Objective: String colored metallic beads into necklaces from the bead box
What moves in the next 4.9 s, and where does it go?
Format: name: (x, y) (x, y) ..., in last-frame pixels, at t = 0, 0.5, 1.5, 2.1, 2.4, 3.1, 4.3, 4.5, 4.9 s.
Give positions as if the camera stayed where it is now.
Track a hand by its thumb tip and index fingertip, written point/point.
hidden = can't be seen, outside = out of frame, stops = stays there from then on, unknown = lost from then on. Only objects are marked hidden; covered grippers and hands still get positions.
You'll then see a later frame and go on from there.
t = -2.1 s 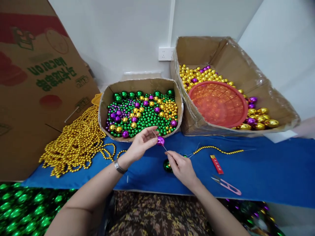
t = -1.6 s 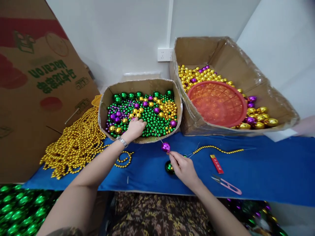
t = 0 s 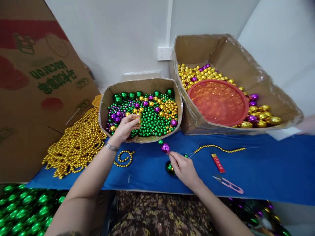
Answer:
gold metallic bead: (138, 123) (148, 126) (152, 135) (156, 138) (162, 137) (158, 134) (156, 136) (155, 137) (155, 140)
small purple bead: hidden hidden hidden hidden hidden hidden (146, 127) (145, 128) (150, 135)
left hand: (141, 120)/(140, 118) (148, 123)/(147, 122) (154, 137)/(152, 131) (157, 142)/(155, 133) (141, 122)/(143, 119) (129, 112)/(129, 111) (145, 125)/(149, 124) (145, 126)/(149, 125) (149, 132)/(151, 131)
right hand: (171, 156)/(166, 154) (170, 157)/(165, 155) (170, 156)/(166, 155) (169, 154)/(167, 145) (172, 154)/(170, 143) (172, 152)/(170, 141) (173, 155)/(170, 143) (173, 156)/(170, 144) (171, 156)/(167, 144)

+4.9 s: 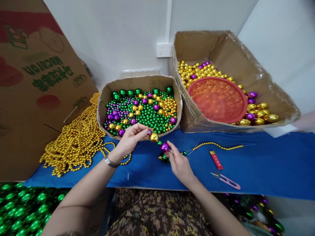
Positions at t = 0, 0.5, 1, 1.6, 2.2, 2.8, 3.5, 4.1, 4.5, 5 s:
partly strung bead necklace: (185, 154) (173, 154) (175, 152) (180, 156) (176, 146) stops
long beading needle: (157, 140) (157, 136) (145, 138) (188, 145) (217, 111) (185, 123) (157, 134) (159, 136) (162, 141) (162, 142)
purple metallic bead: (164, 147) (158, 151) (155, 145) stops
gold metallic bead: (154, 138) (158, 146) (151, 149) stops
small purple bead: (149, 132) hidden hidden hidden (155, 154) stops
large green bead: hidden hidden hidden hidden (113, 99) (115, 95) (140, 118) (142, 120) (151, 130) (151, 132)
left hand: (148, 130)/(149, 128) (153, 133)/(153, 134) (136, 130)/(137, 130) (166, 154)/(168, 153) (145, 125)/(147, 126) (123, 99)/(119, 93) (135, 113)/(144, 111) (147, 128)/(142, 113) (151, 133)/(150, 122) (153, 139)/(147, 122)
right hand: (170, 153)/(166, 141) (165, 145)/(159, 136) (155, 148)/(151, 146) (192, 137)/(185, 138) (203, 140)/(195, 137) (187, 143)/(181, 141) (168, 145)/(163, 143) (171, 148)/(166, 146) (170, 149)/(165, 147) (171, 150)/(167, 148)

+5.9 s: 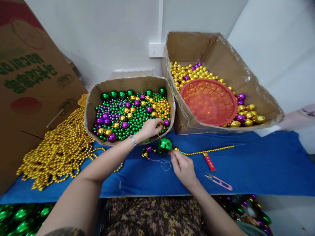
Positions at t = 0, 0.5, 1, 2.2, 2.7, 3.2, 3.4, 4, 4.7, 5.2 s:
long beading needle: (162, 141) (158, 142) (160, 149) (168, 140) (157, 144) (158, 148) (158, 148) (159, 149) (161, 140) (158, 142)
large green bead: (165, 146) (161, 147) (160, 151) (168, 167) (164, 166) stops
small gold bead: hidden (147, 127) (153, 141) hidden hidden hidden hidden hidden hidden hidden
purple metallic bead: (167, 123) (167, 123) (167, 123) (163, 122) (149, 128) (151, 138) (150, 139) (153, 141) (166, 149) (163, 149)
left hand: (161, 127)/(164, 125) (146, 126)/(148, 125) (154, 141)/(153, 138) (166, 123)/(167, 119) (149, 124)/(146, 123) (155, 139)/(149, 132) (154, 141)/(149, 132) (156, 147)/(150, 135) (154, 124)/(155, 125) (150, 129)/(152, 128)
right hand: (173, 154)/(169, 154) (169, 156)/(165, 155) (167, 160)/(164, 159) (171, 157)/(166, 152) (166, 159)/(160, 155) (165, 159)/(160, 158) (166, 159)/(160, 157) (167, 159)/(161, 156) (170, 157)/(166, 156) (168, 158)/(163, 157)

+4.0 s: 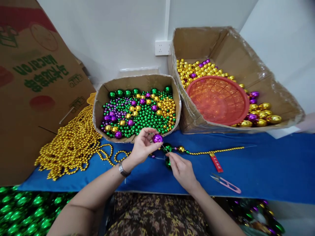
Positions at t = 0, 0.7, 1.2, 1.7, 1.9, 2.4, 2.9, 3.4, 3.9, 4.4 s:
long beading needle: (164, 147) (166, 138) (162, 140) (167, 138) (169, 138) (164, 137) (165, 142) (164, 145) stops
large green bead: (169, 163) (171, 163) (169, 163) (171, 163) (171, 163) (170, 162) (170, 163) (172, 165) (169, 170) (166, 170)
purple metallic bead: (157, 139) (171, 147) (167, 147) (171, 145) (172, 145) (168, 146) (168, 147) (168, 150) (167, 154) (168, 154)
small green bead: hidden hidden (156, 130) (167, 138) (169, 137) (165, 139) (163, 140) (163, 144) (163, 148) (164, 148)
gold metallic bead: hidden hidden hidden hidden hidden (156, 122) (159, 132) (158, 137) (158, 141) (159, 140)
left hand: (161, 144)/(154, 132) (159, 122)/(160, 123) (155, 127)/(157, 126) (161, 115)/(165, 112) (162, 114)/(164, 113) (155, 120)/(156, 119) (161, 134)/(159, 126) (161, 141)/(157, 132) (158, 144)/(158, 135) (127, 108)/(125, 106)
right hand: (171, 157)/(165, 154) (175, 156)/(170, 154) (172, 156)/(167, 155) (175, 154)/(171, 153) (177, 154)/(172, 152) (174, 155)/(168, 153) (173, 154)/(169, 152) (173, 156)/(169, 153) (169, 158)/(169, 151) (172, 158)/(171, 151)

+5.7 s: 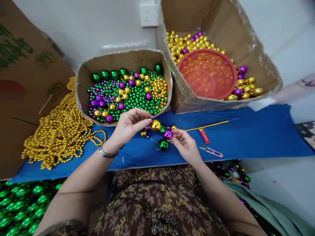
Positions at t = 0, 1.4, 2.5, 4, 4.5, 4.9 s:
partly strung bead necklace: (166, 131) (170, 131) (156, 125) (159, 123) stops
long beading needle: (160, 128) (183, 118) (280, 107) (166, 113) (157, 117) (161, 122)
large green bead: (163, 145) (132, 128) stops
purple metallic bead: (168, 134) hidden hidden (137, 140) stops
small green bead: (163, 130) hidden hidden (142, 145) stops
gold metallic bead: (156, 125) hidden hidden (147, 145) stops
small purple bead: (151, 122) hidden (150, 144) (149, 138) stops
large green bead: hidden hidden hidden (148, 85) (146, 104) (154, 112)
left hand: (151, 121)/(150, 115) (188, 144)/(189, 140) (152, 147)/(146, 140) (146, 81)/(147, 77) (143, 101)/(143, 101) (157, 117)/(152, 103)
right hand: (172, 138)/(170, 131) (188, 133)/(179, 129) (269, 105)/(268, 104) (174, 127)/(168, 122) (171, 132)/(164, 127) (169, 131)/(163, 127)

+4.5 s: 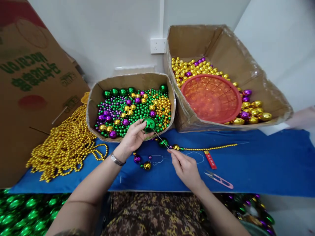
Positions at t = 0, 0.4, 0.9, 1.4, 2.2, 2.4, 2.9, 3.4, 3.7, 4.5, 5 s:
long beading needle: (160, 138) (164, 144) (160, 141) (164, 139) (166, 141) (166, 141) (172, 154) (170, 141) (169, 139) (177, 138) (168, 140)
large green bead: (149, 125) (156, 134) (164, 148) (169, 147) (171, 146) (171, 147) (170, 160) (173, 162) (172, 161) (180, 164) hidden
small gold bead: hidden hidden hidden hidden (158, 127) (160, 132) (170, 157) hidden hidden hidden hidden
purple metallic bead: (153, 114) (153, 114) (153, 114) (153, 114) (153, 114) (153, 114) (153, 114) (154, 114) (154, 114) (159, 125) (156, 127)
left hand: (147, 123)/(147, 122) (159, 140)/(155, 125) (158, 149)/(153, 127) (157, 125)/(160, 125) (158, 125)/(159, 126) (162, 133)/(161, 131) (167, 151)/(169, 152) (159, 116)/(157, 114) (159, 115)/(158, 112) (158, 120)/(161, 119) (154, 123)/(157, 121)
right hand: (173, 156)/(166, 150) (171, 154)/(165, 149) (171, 157)/(167, 155) (175, 156)/(171, 157) (177, 156)/(173, 156) (177, 157)/(173, 156) (178, 160)/(175, 157) (175, 154)/(169, 151) (175, 153)/(170, 152) (184, 152)/(176, 149) (178, 155)/(173, 153)

